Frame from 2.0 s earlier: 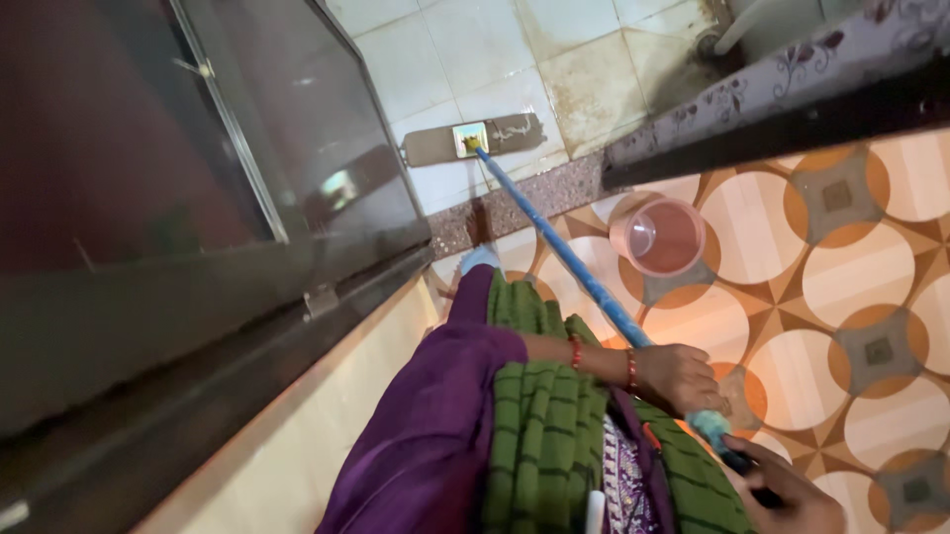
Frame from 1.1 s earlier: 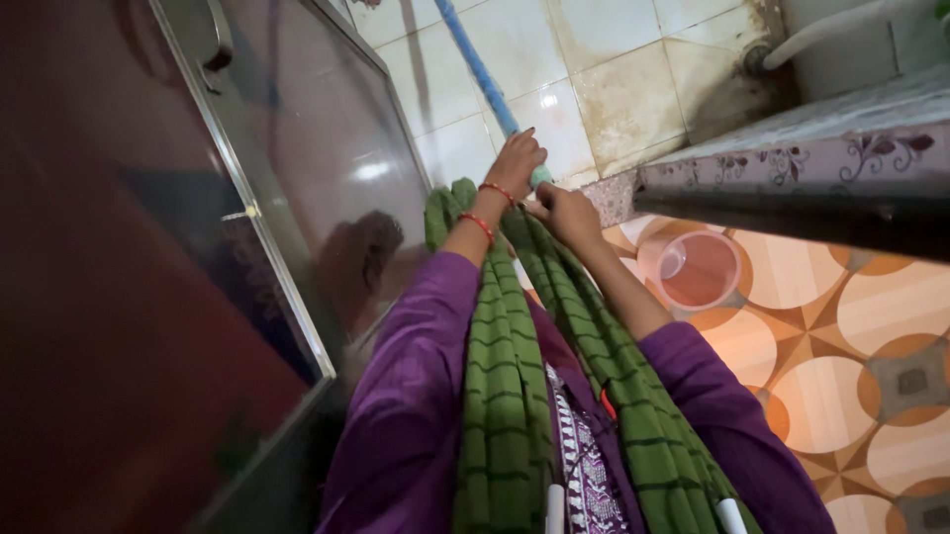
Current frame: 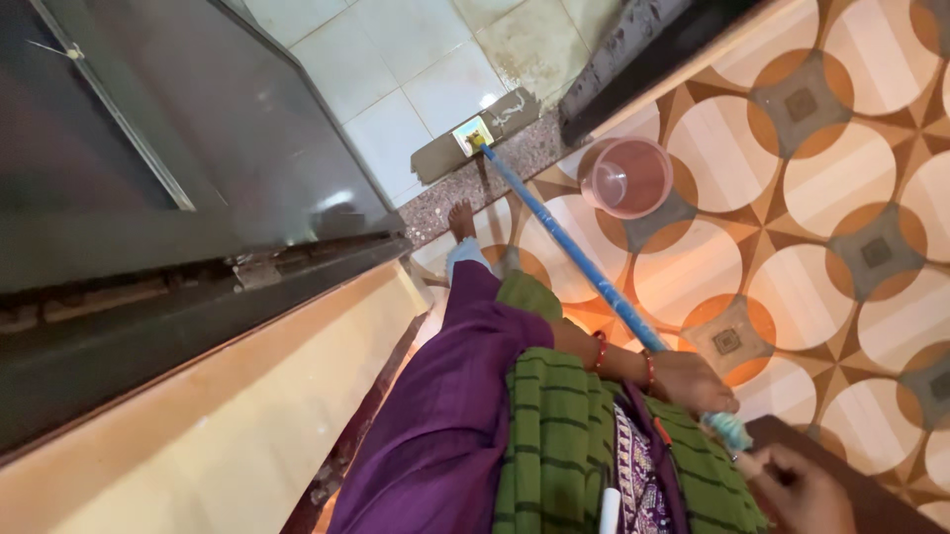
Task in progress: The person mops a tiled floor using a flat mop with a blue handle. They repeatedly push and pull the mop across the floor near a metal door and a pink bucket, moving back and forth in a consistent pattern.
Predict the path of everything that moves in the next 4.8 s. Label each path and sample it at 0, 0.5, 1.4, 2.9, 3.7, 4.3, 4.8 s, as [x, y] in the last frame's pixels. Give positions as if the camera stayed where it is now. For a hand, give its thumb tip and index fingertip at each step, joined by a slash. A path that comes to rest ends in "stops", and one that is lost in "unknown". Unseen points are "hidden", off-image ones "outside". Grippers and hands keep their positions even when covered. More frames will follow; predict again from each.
flat mop with blue handle: [574, 255] [516, 76] [496, 23] [508, 10] [525, 46] [645, 233] [593, 121]
left hand: [708, 416]/[728, 413] [638, 198]/[642, 189] [581, 143]/[586, 135] [622, 112]/[620, 110] [611, 166]/[615, 157] [777, 378]/[787, 370] [726, 243]/[728, 233]
right hand: [749, 462]/[760, 468] [643, 220]/[655, 236] [584, 162]/[595, 165] [617, 130]/[627, 126] [618, 185]/[620, 182] [817, 428]/[807, 400] [747, 272]/[746, 269]

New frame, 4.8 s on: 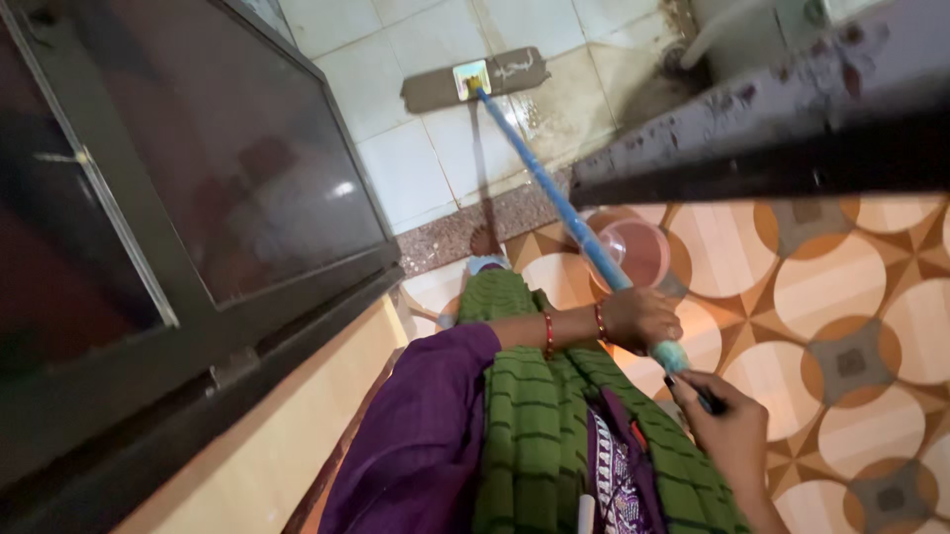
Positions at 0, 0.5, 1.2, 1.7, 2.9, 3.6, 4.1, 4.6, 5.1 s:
flat mop with blue handle: [558, 200] [476, 5] [533, 120] [573, 283] outside [565, 167] [577, 232] [492, 68] outside
left hand: [669, 347]/[671, 337] [543, 130]/[541, 108] [603, 264]/[610, 243] [688, 431]/[686, 415] [500, 76]/[504, 66] [667, 285]/[667, 282] [698, 378]/[704, 367] [606, 188]/[595, 181] [478, 96]/[486, 83]
right hand: [679, 386]/[681, 380] [526, 136]/[535, 130] [607, 289]/[606, 277] [706, 496]/[715, 469] [479, 103]/[490, 102] [681, 330]/[688, 334] [739, 412]/[748, 417] [590, 215]/[611, 211] [465, 105]/[479, 111]

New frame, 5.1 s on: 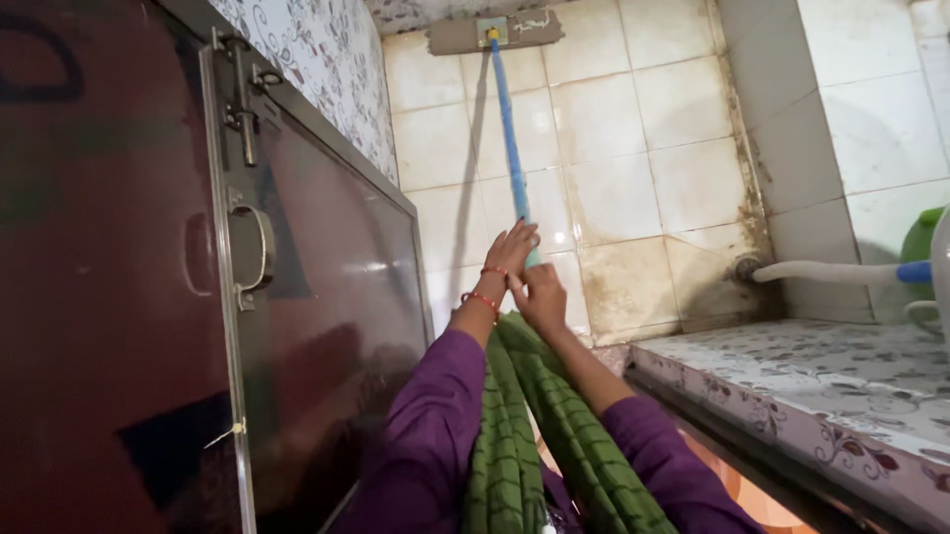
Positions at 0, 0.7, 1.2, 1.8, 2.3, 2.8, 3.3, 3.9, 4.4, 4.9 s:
flat mop with blue handle: [509, 133] [571, 364] [569, 495] [510, 274] [476, 229] [521, 362] [534, 493] [507, 295] [478, 208] [513, 327]
left hand: [526, 251]/[536, 241] [651, 504]/[671, 495] outside [595, 384]/[588, 380] [505, 335]/[511, 330] [601, 488]/[610, 482] outside [590, 428]/[583, 423] [506, 310]/[513, 300] [576, 429]/[584, 419]
right hand: [509, 278]/[520, 285] outside outside [590, 427]/[603, 433] [503, 403]/[503, 391] outside outside [608, 464]/[612, 478] [511, 349]/[516, 349] [595, 514]/[601, 506]

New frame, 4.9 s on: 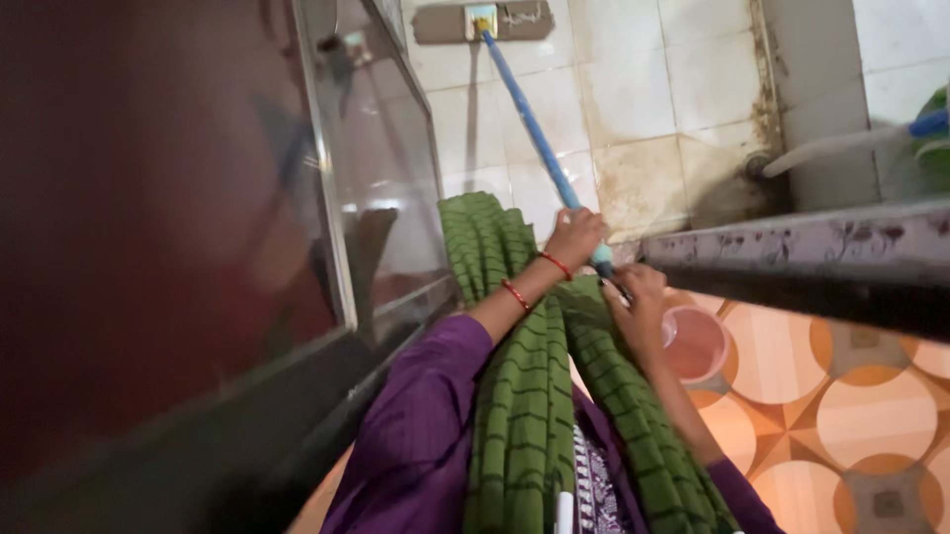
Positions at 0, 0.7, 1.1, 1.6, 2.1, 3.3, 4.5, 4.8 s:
flat mop with blue handle: [531, 126] [577, 294] [552, 189] [507, 57] [521, 90] [573, 222] [564, 193] [614, 283]
left hand: [590, 243]/[598, 235] [660, 470]/[685, 461] [644, 352]/[650, 339] [543, 160]/[543, 143] [546, 221]/[557, 206] [679, 355]/[675, 342] [632, 318]/[639, 302] [712, 425]/[732, 405]
right hand: [608, 289]/[614, 282] [691, 528]/[695, 517] [662, 389]/[671, 393] [523, 163]/[537, 163] [541, 264]/[547, 257] [682, 387]/[689, 379] [631, 349]/[640, 336] [718, 491]/[748, 463]

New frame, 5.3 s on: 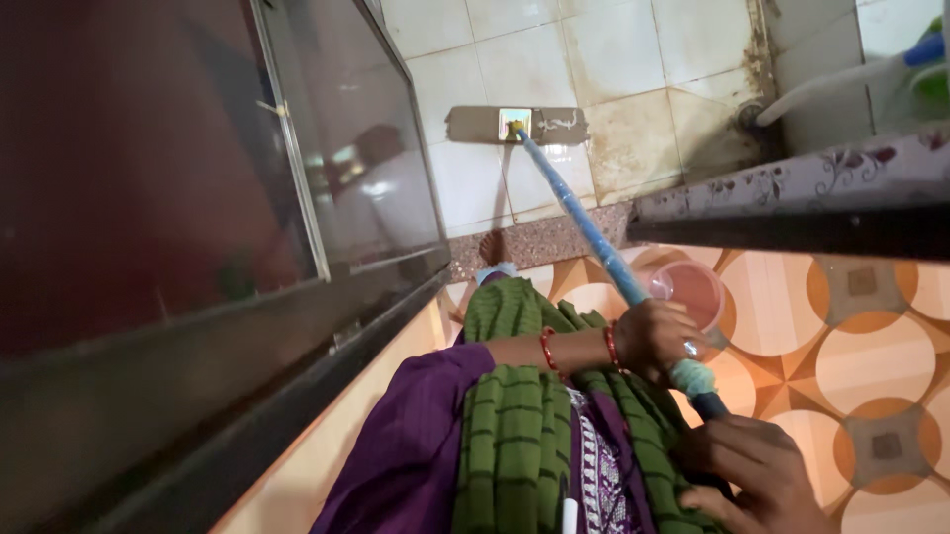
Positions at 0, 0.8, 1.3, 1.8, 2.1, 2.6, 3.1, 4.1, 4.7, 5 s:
flat mop with blue handle: [585, 227] [539, 47] [561, 137] [598, 269] [573, 243] [525, 114] [511, 122] [565, 299] [560, 62] [545, 46]
left hand: [690, 374]/[691, 357] [567, 148]/[572, 138] [620, 261]/[620, 259] [712, 383]/[702, 373] [696, 359]/[685, 350] [602, 211]/[597, 205] [562, 227]/[561, 222] [671, 407]/[663, 398] [639, 157]/[631, 155] [581, 129]/[588, 122]
right hand: [677, 499]/[692, 463] [534, 188]/[561, 188] [600, 331]/[629, 330] outside/[779, 525] [714, 488]/[745, 486] [593, 258]/[621, 261] [539, 291]/[567, 287] [644, 529]/outside [616, 222]/[649, 221] [574, 188]/[604, 186]

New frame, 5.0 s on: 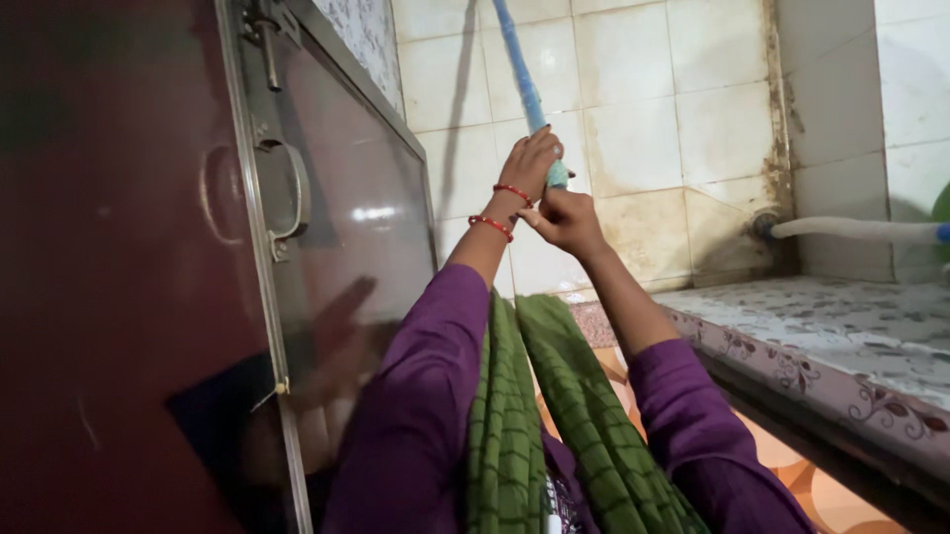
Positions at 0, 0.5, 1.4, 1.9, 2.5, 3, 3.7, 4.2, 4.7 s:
flat mop with blue handle: [522, 77] [537, 154] [564, 316] [552, 147] [539, 70] [598, 234] [613, 329] [611, 135] [594, 23]
left hand: [549, 160]/[557, 155] [557, 273]/[566, 266] [652, 462]/[637, 442] [608, 277]/[604, 263] [551, 197]/[567, 188] [630, 359]/[644, 344] [690, 478]/[679, 462] [667, 269]/[653, 257] [599, 149]/[612, 139]
right hand: [522, 214]/[551, 218] [528, 335]/[552, 339] outside [580, 321]/[605, 337] [533, 246]/[557, 250] [615, 421]/[640, 431] outside [628, 313]/[661, 322] [582, 187]/[606, 193]

